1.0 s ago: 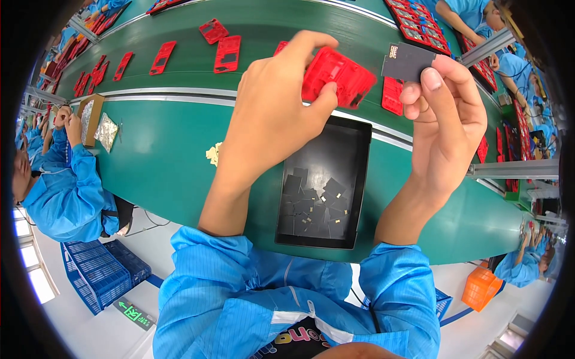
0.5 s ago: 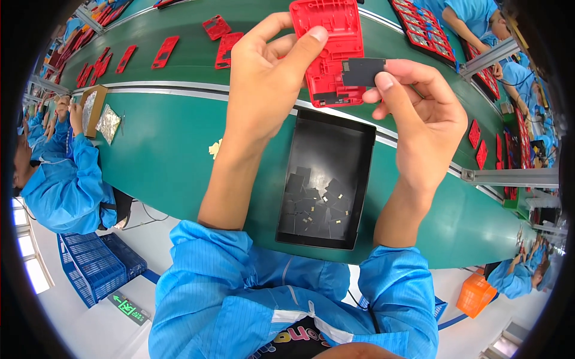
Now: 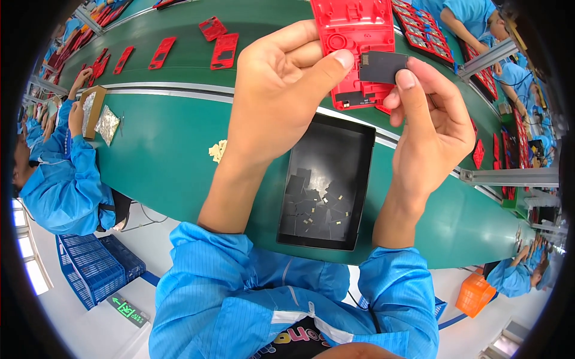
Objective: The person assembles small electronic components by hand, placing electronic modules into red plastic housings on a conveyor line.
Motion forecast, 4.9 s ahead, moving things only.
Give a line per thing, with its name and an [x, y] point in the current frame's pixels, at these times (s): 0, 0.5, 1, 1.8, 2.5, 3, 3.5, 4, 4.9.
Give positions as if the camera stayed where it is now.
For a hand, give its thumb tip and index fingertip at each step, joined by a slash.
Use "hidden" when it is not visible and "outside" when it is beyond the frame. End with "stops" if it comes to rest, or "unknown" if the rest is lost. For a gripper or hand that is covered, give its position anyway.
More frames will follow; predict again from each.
red plastic housing: [357, 52] [354, 53] [352, 55] [319, 65] [243, 59] stops
flat black electronic module: [383, 67] [378, 71] [371, 74] [307, 64] [242, 63] stops
red plastic housing: hidden hidden hidden hidden [387, 84] [317, 87] [302, 108] [308, 65] [327, 47]
left hand: [347, 55]/[355, 30] [345, 56]/[352, 27] [351, 61]/[355, 32] [364, 74]/[361, 47] [413, 259]/[391, 233] [410, 240]/[408, 227] [347, 63]/[336, 80] [293, 17]/[313, 19] [301, 20]/[329, 11]
right hand: [403, 76]/[410, 62] [402, 82]/[411, 63] [391, 81]/[398, 59] [369, 94]/[371, 96] [400, 86]/[408, 91] [343, 94]/[374, 77] [368, 73]/[370, 65] [314, 181]/[318, 170] [374, 111]/[386, 79]

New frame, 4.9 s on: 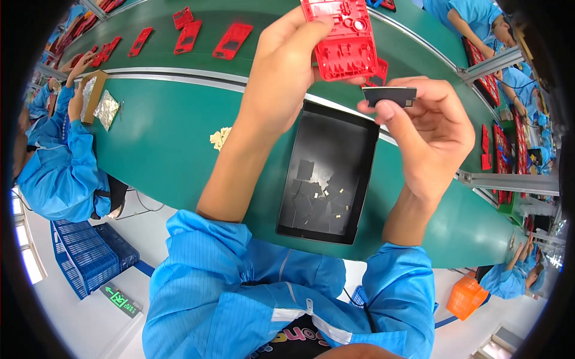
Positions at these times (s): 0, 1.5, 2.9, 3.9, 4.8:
red plastic housing: [341, 38] [437, 64] [402, 36] [343, 33] [302, 34]
flat black electronic module: [390, 96] [437, 52] [401, 61] [369, 61] [309, 45]
left hand: [318, 9]/[345, 3] [377, 64]/[378, 45] [371, 54]/[368, 22] [361, 51]/[356, 30] [316, 34]/[307, 25]
right hand: [384, 103]/[397, 73] [452, 68]/[455, 46] [420, 70]/[434, 52] [367, 71]/[380, 49] [480, 85]/[473, 76]

